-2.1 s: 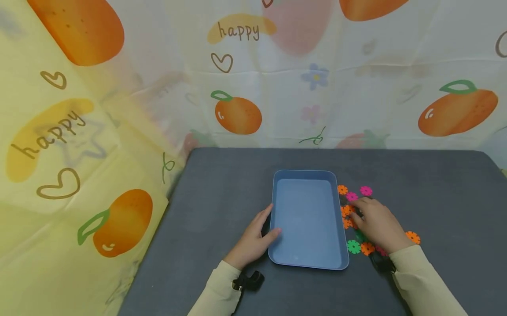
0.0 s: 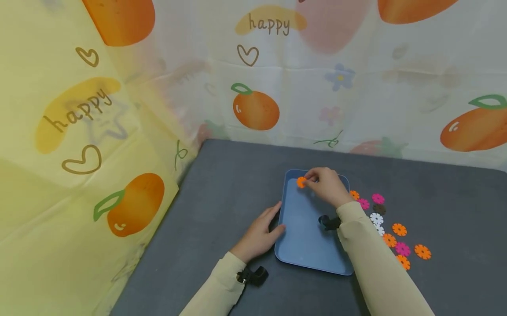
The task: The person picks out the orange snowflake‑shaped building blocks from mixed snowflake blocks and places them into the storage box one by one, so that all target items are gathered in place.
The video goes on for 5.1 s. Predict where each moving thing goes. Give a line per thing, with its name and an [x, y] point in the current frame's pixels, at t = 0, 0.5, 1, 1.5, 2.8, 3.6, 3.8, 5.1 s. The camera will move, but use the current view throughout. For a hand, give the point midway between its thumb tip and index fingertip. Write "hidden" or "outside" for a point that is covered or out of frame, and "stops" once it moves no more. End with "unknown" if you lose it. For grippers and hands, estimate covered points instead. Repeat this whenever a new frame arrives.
right hand: [299, 181] [293, 181] [292, 181] [291, 182] [325, 173] [355, 203] [353, 210] [357, 212]

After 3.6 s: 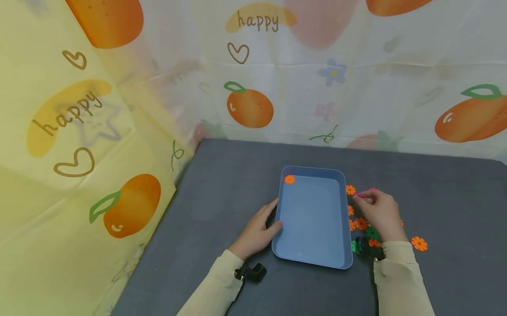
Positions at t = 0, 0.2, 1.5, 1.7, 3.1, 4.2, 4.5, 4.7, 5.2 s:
orange snowflake block: [350, 211] [350, 211] [352, 205] [354, 200] [300, 187] [287, 189] stops
right hand: [350, 198] [349, 205] [352, 207] [353, 200] [299, 187] [288, 188] stops

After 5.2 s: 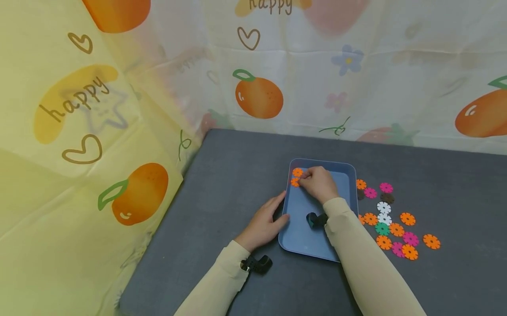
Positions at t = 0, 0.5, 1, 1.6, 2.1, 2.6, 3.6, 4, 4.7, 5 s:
orange snowflake block: [361, 219] [361, 219] [361, 219] [361, 219] [361, 219] [361, 219] [361, 219] [362, 218] [364, 200] [359, 188]
right hand: [295, 181] [295, 180] [298, 180] [315, 185] [332, 191] [352, 194] [353, 218] [357, 219] [362, 201] [356, 190]

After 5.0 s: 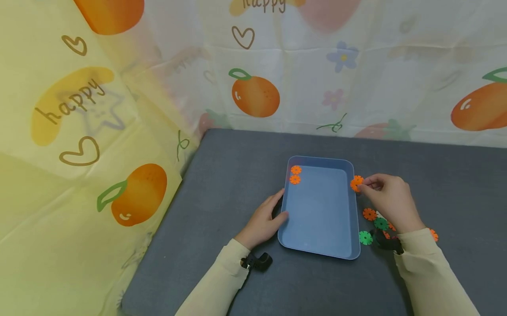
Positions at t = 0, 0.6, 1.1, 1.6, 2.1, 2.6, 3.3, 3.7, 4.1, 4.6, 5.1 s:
orange snowflake block: [356, 184] [329, 179] [312, 180] [299, 180] [294, 186] stops
right hand: [354, 186] [327, 180] [311, 180] [298, 180] [293, 185] [292, 188] [293, 189] [293, 188] [295, 185] [293, 182] [310, 183]

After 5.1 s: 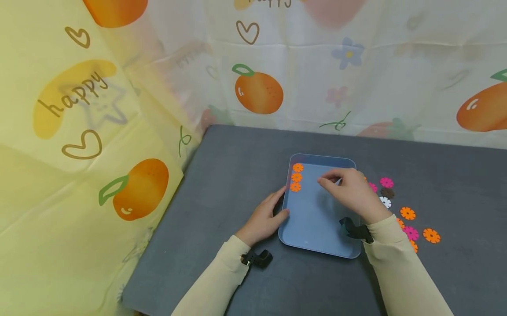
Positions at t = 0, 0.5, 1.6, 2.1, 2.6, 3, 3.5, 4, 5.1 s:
orange snowflake block: [371, 213] [371, 213] [370, 212] [370, 212] [368, 200] [355, 184] [327, 187] [300, 193] [294, 197]
right hand: [313, 181] [343, 187] [365, 214] [366, 213] [365, 199] [353, 183] [325, 186] [300, 191] [292, 196]

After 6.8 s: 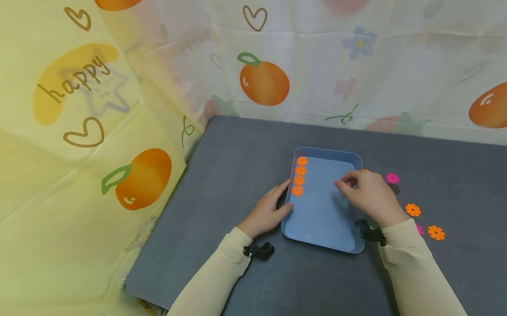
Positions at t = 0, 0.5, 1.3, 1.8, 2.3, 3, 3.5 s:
orange snowflake block: [387, 233] [387, 233] [387, 233] [386, 232] [384, 231] [367, 203] [333, 195]
right hand: [332, 185] [364, 201] [381, 229] [381, 232] [384, 227] [364, 201] [332, 195]

